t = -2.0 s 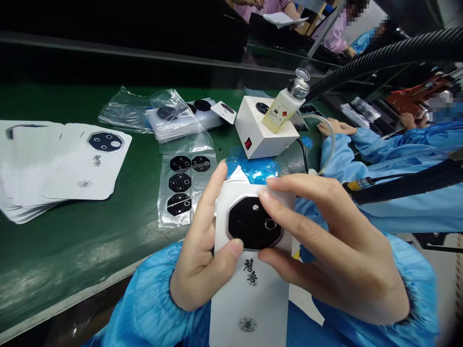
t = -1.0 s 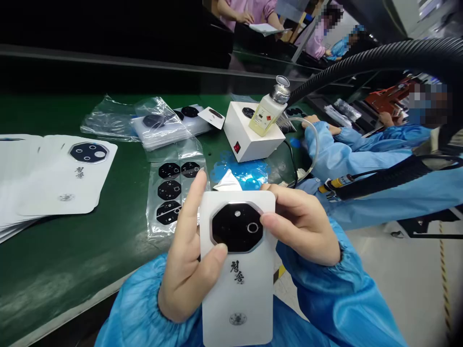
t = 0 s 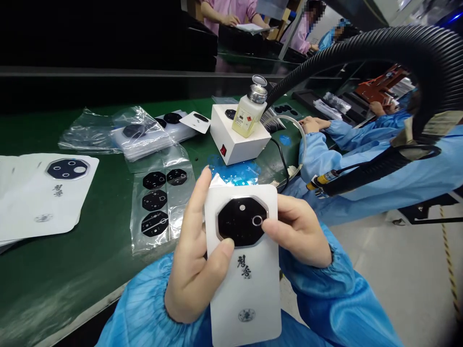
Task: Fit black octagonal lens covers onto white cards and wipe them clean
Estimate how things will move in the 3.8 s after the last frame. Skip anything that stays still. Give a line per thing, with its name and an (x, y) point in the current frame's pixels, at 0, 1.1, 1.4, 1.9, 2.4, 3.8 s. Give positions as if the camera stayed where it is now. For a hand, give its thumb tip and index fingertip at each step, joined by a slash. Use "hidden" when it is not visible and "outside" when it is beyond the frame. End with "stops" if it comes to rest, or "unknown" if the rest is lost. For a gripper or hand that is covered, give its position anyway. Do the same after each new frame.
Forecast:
white card with black octagonal lens cover: (244, 264) (254, 263) (251, 261) (247, 264) (242, 267) (235, 281)
left hand: (232, 231)/(208, 174) (252, 240)/(214, 170) (247, 238)/(216, 167) (242, 233)/(216, 168) (234, 233)/(210, 174) (215, 240)/(206, 186)
right hand: (260, 219)/(254, 223) (253, 250)/(259, 253) (254, 247)/(258, 252) (250, 247)/(259, 252) (252, 241)/(258, 254) (256, 244)/(259, 270)

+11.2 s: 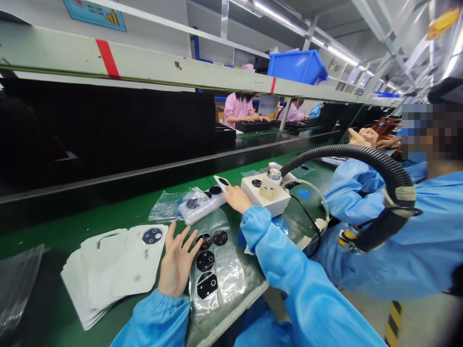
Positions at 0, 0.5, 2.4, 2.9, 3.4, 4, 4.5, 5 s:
white card with black octagonal lens cover: (224, 185) (226, 186) (235, 194) stops
white card with octagonal camera frame: (142, 258) (142, 258) hidden hidden (249, 291) (261, 304) (256, 302) (257, 303)
blue protective film: (152, 236) (152, 236) hidden hidden (237, 268) (242, 277) stops
left hand: (178, 231)/(174, 221) (186, 232)/(194, 228) unknown

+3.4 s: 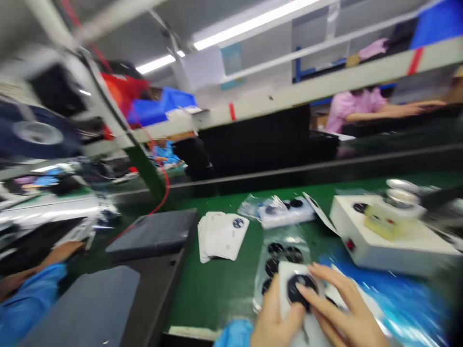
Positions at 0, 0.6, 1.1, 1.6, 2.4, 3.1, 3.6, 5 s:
white card with octagonal camera frame: (302, 308) (315, 334) (310, 327) (310, 327) (306, 342) outside hidden (269, 317)
blue protective film: (302, 289) (305, 301) (303, 301) (302, 295) outside (398, 298) hidden hidden
small white wiping cloth: (349, 283) (349, 283) (349, 283) (349, 283) (349, 283) (349, 283) (345, 283) (328, 283)
left hand: (304, 302)/(295, 274) (302, 312)/(300, 290) (302, 312)/(304, 292) (302, 306)/(300, 285) unknown
right hand: (322, 305)/(303, 286) (314, 283)/(313, 288) (315, 283)/(314, 292) (310, 290)/(310, 296) outside (389, 291)/(382, 288) (325, 280)/(323, 284) (328, 297)/(324, 288)

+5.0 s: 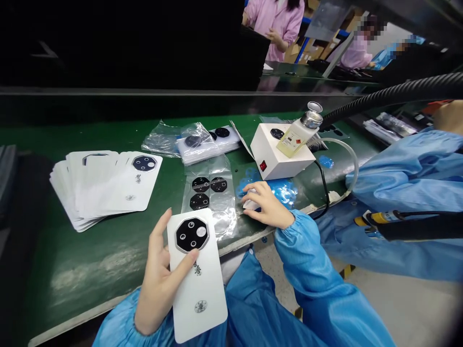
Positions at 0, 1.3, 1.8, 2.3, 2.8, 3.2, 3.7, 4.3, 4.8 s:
white card with octagonal camera frame: (197, 273) (238, 267) (247, 271) (246, 274) (245, 272) (245, 273) (246, 246) (246, 242) (249, 231)
small white wiping cloth: (251, 203) (252, 249) (266, 264) (267, 266) (266, 263) (265, 261) (247, 245) (245, 242) (244, 240)
left hand: (201, 241)/(168, 211) (236, 238)/(206, 194) (241, 252)/(191, 196) (243, 250)/(207, 192) (241, 251)/(214, 191) (242, 255)/(211, 194) (247, 258)/(226, 205) (248, 254)/(228, 203) (247, 254)/(234, 204)
right hand: (245, 209)/(243, 204) (260, 256)/(254, 260) (271, 271)/(271, 276) (276, 272)/(271, 278) (274, 265)/(274, 271) (273, 261)/(272, 267) (256, 243)/(253, 253) (254, 242)/(249, 252) (256, 241)/(247, 248)

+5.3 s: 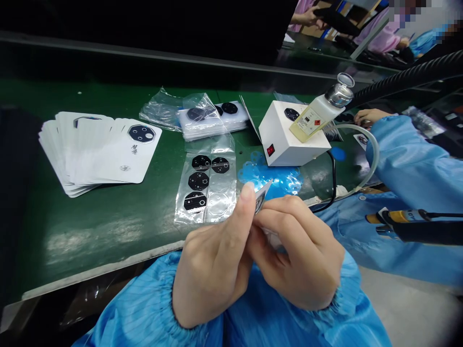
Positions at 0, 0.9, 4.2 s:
white card with octagonal camera frame: (258, 208) (245, 268) (241, 273)
small white wiping cloth: (258, 235) (280, 264) (269, 264)
left hand: (243, 233)/(247, 191) (243, 244)/(214, 168) (244, 251)/(215, 170)
right hand: (258, 222)/(247, 228) (284, 257)/(289, 273) (269, 259)/(276, 275)

